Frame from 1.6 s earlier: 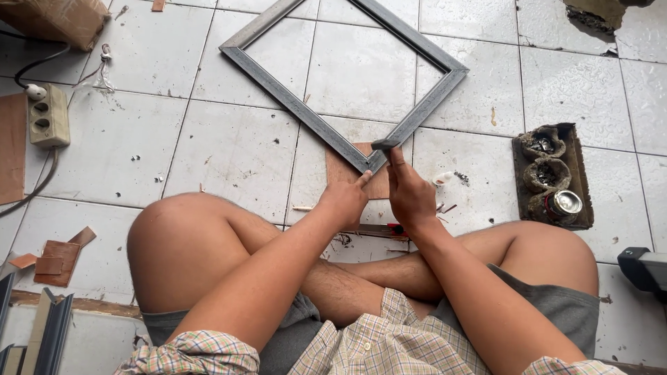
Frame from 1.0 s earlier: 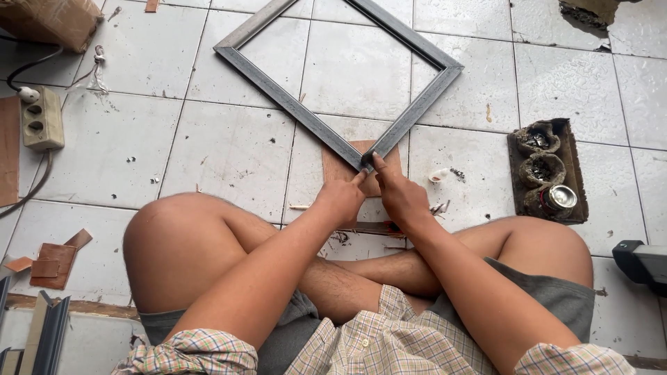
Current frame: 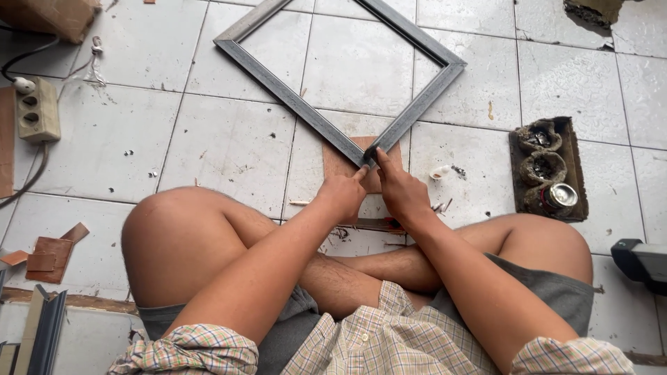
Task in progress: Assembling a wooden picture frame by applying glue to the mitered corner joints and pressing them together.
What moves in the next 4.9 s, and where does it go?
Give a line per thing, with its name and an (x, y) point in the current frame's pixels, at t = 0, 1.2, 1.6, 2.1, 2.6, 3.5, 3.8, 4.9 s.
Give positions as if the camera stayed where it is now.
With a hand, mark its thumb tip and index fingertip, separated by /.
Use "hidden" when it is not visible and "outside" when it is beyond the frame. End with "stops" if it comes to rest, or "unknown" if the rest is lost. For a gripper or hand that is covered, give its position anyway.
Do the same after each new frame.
wooden picture frame: (340, 54) (340, 54) (340, 54) (340, 54) (340, 54) (338, 42) (338, 41) (342, 32)
small wooden-handled hammer: (378, 169) (370, 200) stops
tiny metal corner nail: hidden hidden (371, 146) (370, 162) (377, 155) (385, 160) (384, 149) (365, 144)
left hand: (343, 207)/(351, 193) (352, 164)/(354, 166) (349, 168)/(351, 173) (363, 160)/(364, 162) (372, 158)/(376, 159) (345, 147)/(357, 131) (343, 146)/(355, 130) (344, 146)/(344, 125)
right hand: (382, 169)/(378, 146) (376, 155)/(376, 148) (377, 144)/(374, 142) (375, 167)/(374, 156) (379, 160)/(380, 153) (388, 165)/(384, 156) (388, 156)/(385, 150) (373, 144)/(370, 134)

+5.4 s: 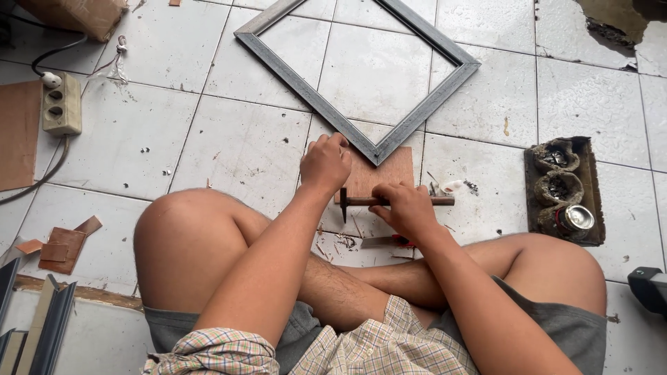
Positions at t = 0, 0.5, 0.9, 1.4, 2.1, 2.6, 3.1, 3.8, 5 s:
wooden picture frame: (356, 54) (356, 54) (356, 54) (356, 54) (356, 54) (356, 54) (356, 54) (375, 56) (412, 38)
small wooden-handled hammer: (390, 201) (399, 169) (400, 167) (403, 163) (395, 168) (391, 169) (393, 165) (424, 218) (460, 242)
left hand: (345, 156)/(344, 149) (368, 201)/(374, 187) (376, 211)/(370, 193) (384, 220)/(369, 200) (385, 223)/(369, 195) (386, 223)/(369, 194) (384, 221)/(366, 191) (406, 149)/(396, 123) (349, 117)/(358, 117)
right hand: (375, 207)/(376, 197) (401, 179)/(401, 150) (401, 178)/(395, 149) (397, 178)/(394, 147) (396, 179)/(390, 151) (390, 180)/(387, 151) (395, 176)/(392, 148) (382, 210)/(384, 201) (442, 143)/(421, 155)

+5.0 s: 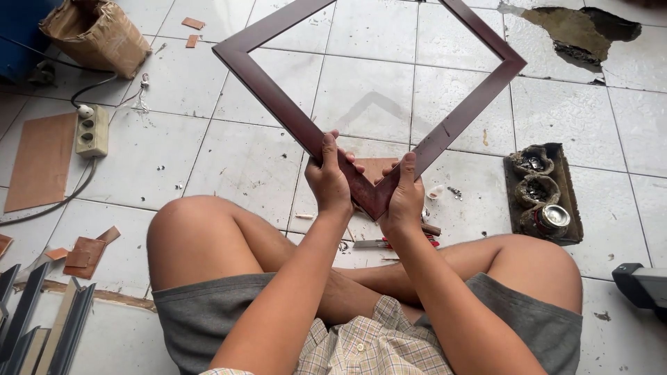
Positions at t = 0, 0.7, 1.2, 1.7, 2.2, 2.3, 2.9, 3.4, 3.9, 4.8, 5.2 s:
wooden picture frame: (369, 68) (370, 47) (369, 56) (366, 69) (340, 91) (340, 95) (332, 102) (328, 101) (328, 108) (341, 85) (358, 77)
left hand: (328, 134)/(338, 135) (286, 136)/(318, 145) (290, 143)/(321, 154) (297, 146)/(322, 152) (288, 150)/(324, 150) (286, 156)/(323, 156) (285, 158)/(324, 160) (284, 157)/(326, 159) (286, 161)/(327, 162) (287, 156)/(331, 158) (288, 151)/(335, 151)
right hand: (414, 156)/(399, 168) (346, 189)/(356, 183) (411, 145)/(411, 138) (417, 139)/(415, 145) (412, 157)/(404, 160) (409, 161)/(402, 164) (400, 166)/(399, 170) (346, 269)/(349, 232) (337, 283)/(337, 235) (412, 161)/(388, 163) (429, 152)/(399, 153)

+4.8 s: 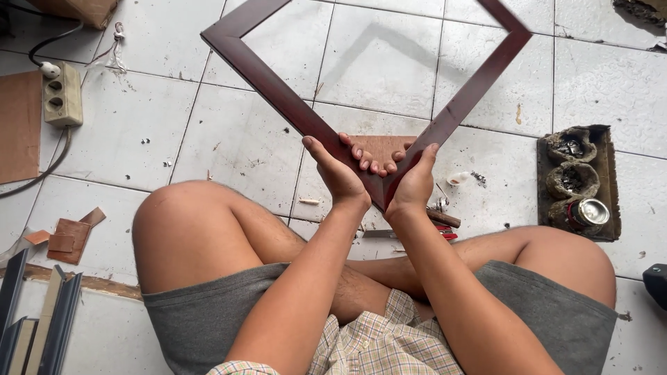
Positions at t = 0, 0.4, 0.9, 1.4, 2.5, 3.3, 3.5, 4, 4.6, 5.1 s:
wooden picture frame: (368, 54) (390, 45) (366, 61) (358, 74) (362, 55) (358, 56) (356, 58) (361, 71) (353, 70) (414, 28)
small white glue bottle: (457, 178) (457, 178) (457, 178) (457, 178) (480, 184) (436, 200) (437, 193) (430, 196) (421, 194) (409, 187)
left hand: (296, 138)/(347, 141) (299, 134)/(353, 134) (303, 133)/(345, 141) (305, 136)/(341, 147) (332, 88)/(357, 92) (324, 86)/(346, 98) (321, 91)/(340, 102) (304, 114)/(328, 121) (303, 127)/(313, 137) (314, 95)/(331, 110)
right hand: (439, 145)/(410, 146) (464, 137)/(425, 135) (442, 147)/(407, 148) (426, 147)/(402, 153) (470, 184)/(470, 178) (423, 203)/(422, 196) (424, 197)/(422, 190) (417, 198)/(418, 192) (411, 198)/(411, 195) (400, 188)/(399, 187)

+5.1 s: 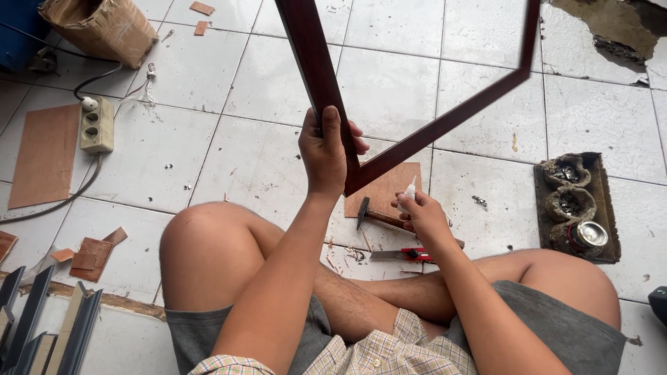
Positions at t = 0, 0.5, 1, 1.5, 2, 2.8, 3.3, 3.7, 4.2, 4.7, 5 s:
wooden picture frame: (412, 52) (469, 88) (465, 140) (465, 138) (454, 137) (448, 138) (446, 137) (447, 138) (468, 131) (455, 65) (440, 54)
small white glue bottle: (409, 194) (397, 149) (397, 177) (393, 175) (390, 172) (385, 169) (384, 168) (397, 166) (458, 198) hidden hidden
left hand: (326, 107)/(340, 120) (304, 90)/(341, 109) (311, 95)/(355, 125) (301, 100)/(350, 128) (289, 106)/(340, 130) (286, 108)/(336, 128) (284, 107)/(335, 128) (288, 106)/(337, 127) (323, 106)/(351, 122) (325, 90)/(350, 108) (338, 87)/(362, 103)
right hand: (400, 196)/(399, 195) (387, 157)/(383, 150) (392, 191)/(387, 182) (386, 188)/(387, 179) (380, 187)/(384, 178) (373, 184)/(384, 182) (373, 184)/(376, 177) (391, 180)/(392, 173) (461, 201)/(472, 190) (505, 168)/(467, 137) (517, 108)/(481, 132)

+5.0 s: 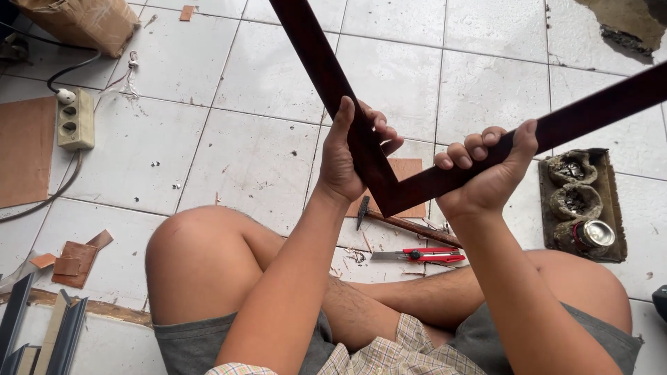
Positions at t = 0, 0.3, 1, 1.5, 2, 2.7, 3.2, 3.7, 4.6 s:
wooden picture frame: (453, 63) (444, 59) (420, 73) (417, 81) (412, 83) stops
left hand: (341, 97)/(366, 113) (343, 91)/(368, 110) (358, 103)/(365, 114) (356, 108)/(365, 117) (355, 109)/(364, 119) (348, 108)/(364, 121) (342, 107)/(363, 121) stops
right hand: (536, 124)/(495, 146) (503, 111)/(477, 130) (465, 118)/(450, 130) (460, 124)/(446, 132) (458, 129)/(445, 135) (456, 132)/(444, 137) stops

